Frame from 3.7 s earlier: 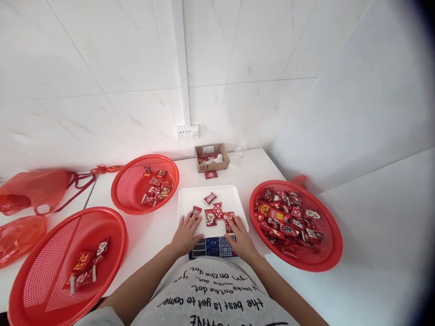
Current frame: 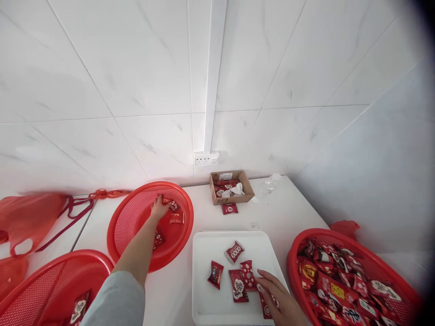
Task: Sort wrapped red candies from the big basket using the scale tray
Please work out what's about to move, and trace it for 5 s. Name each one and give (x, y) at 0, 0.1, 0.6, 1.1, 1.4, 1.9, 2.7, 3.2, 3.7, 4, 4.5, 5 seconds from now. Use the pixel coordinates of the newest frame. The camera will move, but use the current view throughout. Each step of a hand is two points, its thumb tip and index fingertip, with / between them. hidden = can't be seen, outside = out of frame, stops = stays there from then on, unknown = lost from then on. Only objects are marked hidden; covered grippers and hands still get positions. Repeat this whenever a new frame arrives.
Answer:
red candy with white emblem: (239, 285) (239, 285) (239, 285) (239, 285) (239, 285) (239, 285) (242, 295) (240, 296) hidden hidden hidden hidden
red candy with white dots: (248, 274) (248, 274) (248, 274) (248, 274) (248, 274) (248, 274) (248, 274) (248, 274) (249, 279) (243, 275) (227, 263) (222, 291)
red candy with gold and white pattern: (268, 303) (268, 303) (268, 303) (268, 303) (268, 303) (265, 299) (269, 300) (268, 300) (268, 298) (268, 299) (267, 305) (269, 324)
right hand: (261, 288)/(254, 280) (259, 288)/(252, 281) (260, 293)/(251, 284) (260, 295)/(253, 282) (254, 306)/(254, 279) (261, 315)/(257, 287) (260, 314)/(256, 286) (260, 314)/(256, 286) (261, 315)/(257, 286) (261, 315)/(257, 286) (263, 316)/(256, 290) (264, 318)/(256, 292)

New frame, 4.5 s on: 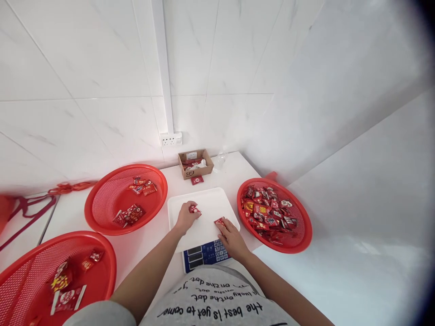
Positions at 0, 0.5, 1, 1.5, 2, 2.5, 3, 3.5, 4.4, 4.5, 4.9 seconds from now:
red candy with white dots: (194, 209) (191, 224) (199, 233) (203, 238) (202, 236) (200, 224) (198, 223) (181, 236) (181, 236) (181, 236) (186, 238)
red candy with gold and white pattern: (220, 223) (215, 221) (202, 234) (208, 232) (208, 231) (209, 232) (207, 232) (202, 228) (203, 231) (203, 231) (213, 225)
left hand: (199, 213)/(197, 206) (190, 216)/(189, 213) (198, 217)/(203, 219) (202, 223)/(208, 221) (203, 226)/(205, 216) (205, 231)/(202, 213) (206, 232)/(202, 214) (208, 230)/(205, 217) (205, 224)/(205, 220) (203, 223)/(204, 218) (190, 239)/(192, 227)
right hand: (220, 235)/(216, 222) (216, 226)/(211, 215) (208, 231)/(200, 222) (206, 238)/(207, 218) (207, 234)/(205, 223) (207, 234)/(203, 224) (205, 237)/(202, 226) (207, 232)/(200, 228) (202, 238)/(201, 227) (203, 238)/(202, 227) (212, 230)/(212, 225)

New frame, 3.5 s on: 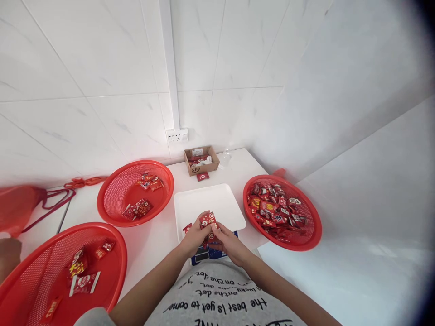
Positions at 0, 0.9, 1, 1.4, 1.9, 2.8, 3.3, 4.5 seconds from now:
red candy with gold and white pattern: (209, 221) (210, 225) (211, 225) (219, 220) (214, 220) (198, 232) (163, 197) hidden
left hand: (214, 224)/(211, 212) (210, 219)/(210, 215) (209, 218)/(210, 213) (196, 233)/(197, 222) (198, 226)/(198, 217) (198, 226)/(204, 223) (158, 192)/(165, 190) (148, 203)/(151, 198)
right hand: (213, 227)/(206, 222) (209, 232)/(207, 222) (209, 232)/(208, 222) (218, 224)/(218, 220) (213, 227)/(214, 215) (195, 242)/(194, 218) (203, 233)/(202, 212) (202, 230)/(198, 217)

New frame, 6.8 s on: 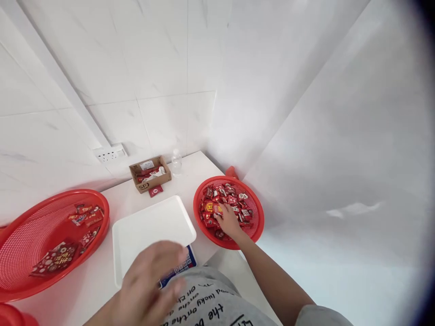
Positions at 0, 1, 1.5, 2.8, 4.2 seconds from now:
large red packet with gold emblem: (216, 209) (218, 226) (219, 224) (212, 228) (212, 241)
right hand: (218, 215)/(219, 204) (221, 231)/(213, 224) (217, 204)/(211, 203) (215, 219)/(213, 224) (212, 234)/(219, 242)

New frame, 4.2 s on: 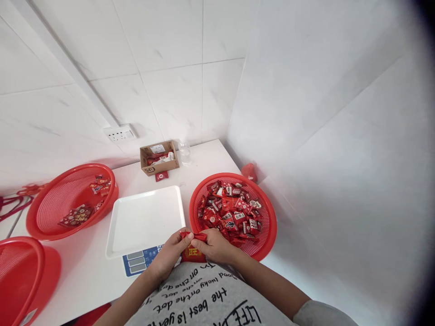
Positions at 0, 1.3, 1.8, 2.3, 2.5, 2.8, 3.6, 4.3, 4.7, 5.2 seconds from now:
large red packet with gold emblem: (194, 247) (193, 248) (195, 245) (195, 244) (195, 245) (194, 245) (193, 245) (160, 248) (146, 250) (141, 234)
left hand: (193, 233)/(194, 240) (193, 236)/(191, 245) (191, 234)/(192, 242) (194, 234)/(193, 238) (194, 237)/(190, 242) (194, 237)/(187, 245) (188, 234)/(193, 237) (151, 237)/(155, 242) (135, 238)/(141, 241) (127, 242)/(129, 240)
right hand: (192, 241)/(200, 252) (193, 247)/(201, 253) (194, 236)/(201, 246) (194, 237)/(198, 238) (194, 239)/(199, 241) (194, 240)/(196, 239) (194, 233)/(199, 238) (159, 238)/(163, 242) (145, 239)/(149, 243) (142, 238)/(137, 239)

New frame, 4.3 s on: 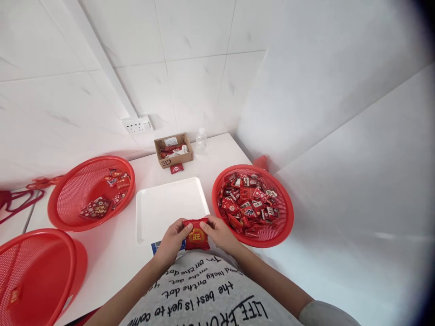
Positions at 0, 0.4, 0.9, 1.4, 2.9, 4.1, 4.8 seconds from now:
large red packet with gold emblem: (196, 234) (180, 236) (173, 222) (169, 221) (170, 244) (175, 252) (171, 242)
left hand: (193, 223)/(193, 228) (177, 224)/(179, 228) (170, 229)/(172, 226) (159, 222)/(166, 207) (165, 237)/(169, 238) (173, 246)/(176, 254) (173, 244)/(175, 250)
right hand: (199, 223)/(200, 228) (183, 225)/(186, 229) (183, 224)/(179, 225) (185, 229)/(180, 233) (172, 234)/(177, 239) (177, 232)/(184, 243) (165, 258)/(167, 249)

